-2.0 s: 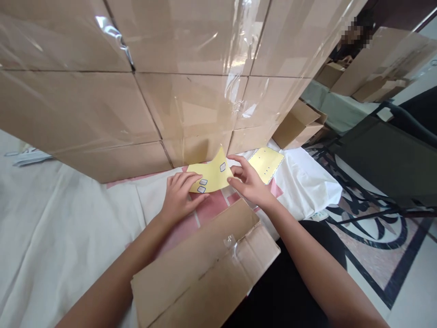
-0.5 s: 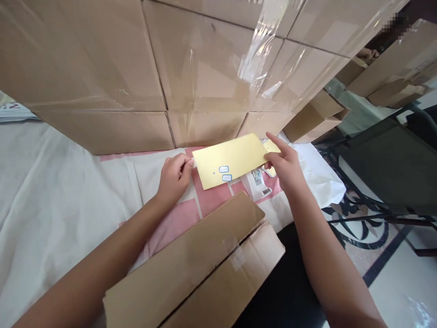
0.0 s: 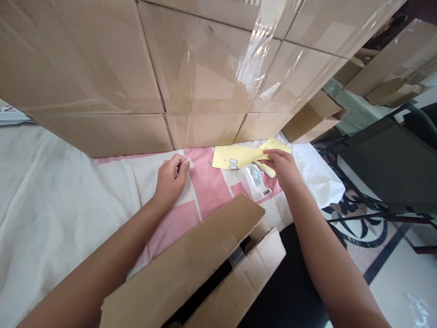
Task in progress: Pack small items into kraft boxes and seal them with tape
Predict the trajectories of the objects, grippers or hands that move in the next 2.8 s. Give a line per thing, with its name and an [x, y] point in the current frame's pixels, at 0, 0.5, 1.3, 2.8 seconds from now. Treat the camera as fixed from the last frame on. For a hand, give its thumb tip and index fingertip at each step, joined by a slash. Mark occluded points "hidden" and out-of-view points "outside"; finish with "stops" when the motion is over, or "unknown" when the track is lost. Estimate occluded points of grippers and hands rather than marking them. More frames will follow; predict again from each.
small blue-edged white label: [190, 165] [192, 164] [173, 150] outside
kraft box with tape remnants: [195, 269] [195, 269] [195, 269] [208, 254]
left hand: [187, 162]/[186, 171] [188, 162]/[187, 171] [171, 145]/[169, 156] [255, 322]/[240, 288]
right hand: [268, 158]/[263, 154] [255, 162]/[252, 157] [275, 140]/[270, 138] [262, 242]/[251, 200]

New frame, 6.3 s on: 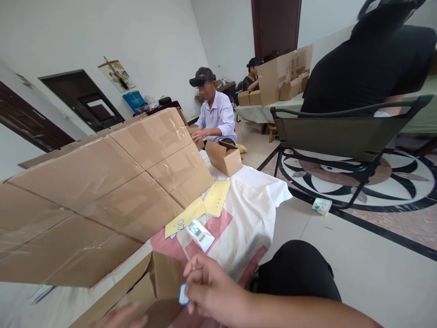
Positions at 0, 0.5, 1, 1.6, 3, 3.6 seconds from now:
small blue-edged white label: [184, 294] [179, 266] [165, 282] [162, 277] [163, 272] hidden
kraft box with tape remnants: hidden [132, 298] [133, 290] [130, 291] stops
right hand: [180, 297]/[183, 277] [176, 267]/[177, 268] [160, 285]/[164, 279] [165, 282]/[180, 271] [161, 270]/[161, 242] [155, 241]/[156, 243]

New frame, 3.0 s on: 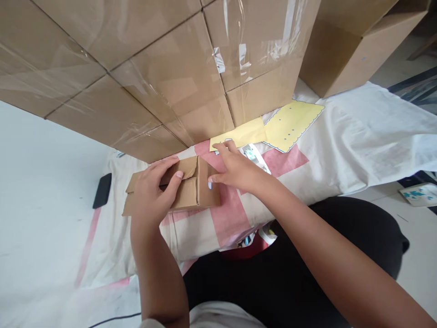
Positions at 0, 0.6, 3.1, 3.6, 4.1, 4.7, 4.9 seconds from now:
small blue-edged white label: [210, 183] hidden hidden hidden hidden [246, 192] [240, 190]
kraft box with tape remnants: [179, 185] [179, 185] [190, 183] [169, 198] [161, 203] [154, 202] [154, 202]
right hand: [209, 181]/[210, 154] [207, 151]/[206, 153] [210, 155]/[208, 168] [208, 150]/[202, 159] [231, 129]/[207, 143] [271, 125]/[215, 146] [258, 139]/[224, 159]

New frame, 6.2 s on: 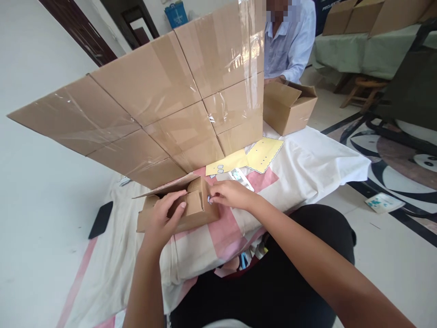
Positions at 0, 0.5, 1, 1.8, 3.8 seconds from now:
kraft box with tape remnants: [181, 206] [183, 206] [184, 209] [188, 207] [291, 111]
left hand: [182, 203]/[185, 193] [173, 197]/[178, 195] [168, 197]/[168, 190] [179, 196]/[177, 198] unknown
right hand: [211, 201]/[216, 200] [209, 192]/[205, 174] [199, 202]/[189, 179] [195, 206]/[186, 181] [291, 117]/[297, 109]

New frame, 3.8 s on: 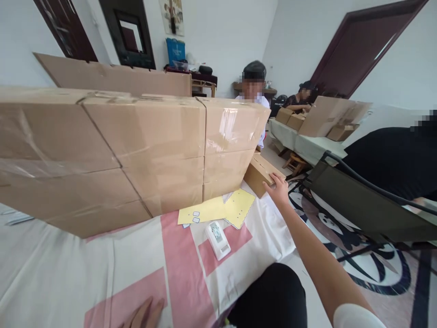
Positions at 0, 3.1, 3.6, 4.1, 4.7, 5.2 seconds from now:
kraft box with notched flaps: hidden [157, 238] [140, 263] [150, 249] [176, 250] [165, 257]
white Super Meal snack pouch: [15, 217] outside outside [69, 235] [171, 266] [155, 304]
right hand: [264, 180]/[268, 174] [128, 320]/[137, 286] outside [66, 277]/[107, 239] [186, 264]/[187, 265] [178, 287]/[171, 286]

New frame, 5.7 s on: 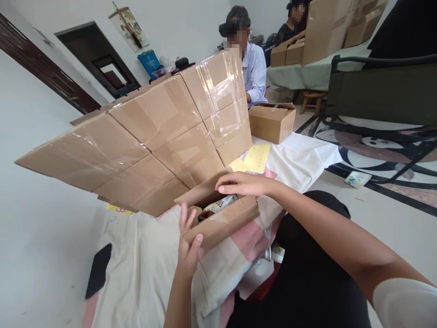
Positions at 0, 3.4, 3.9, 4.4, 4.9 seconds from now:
kraft box with notched flaps: [218, 214] [204, 203] stops

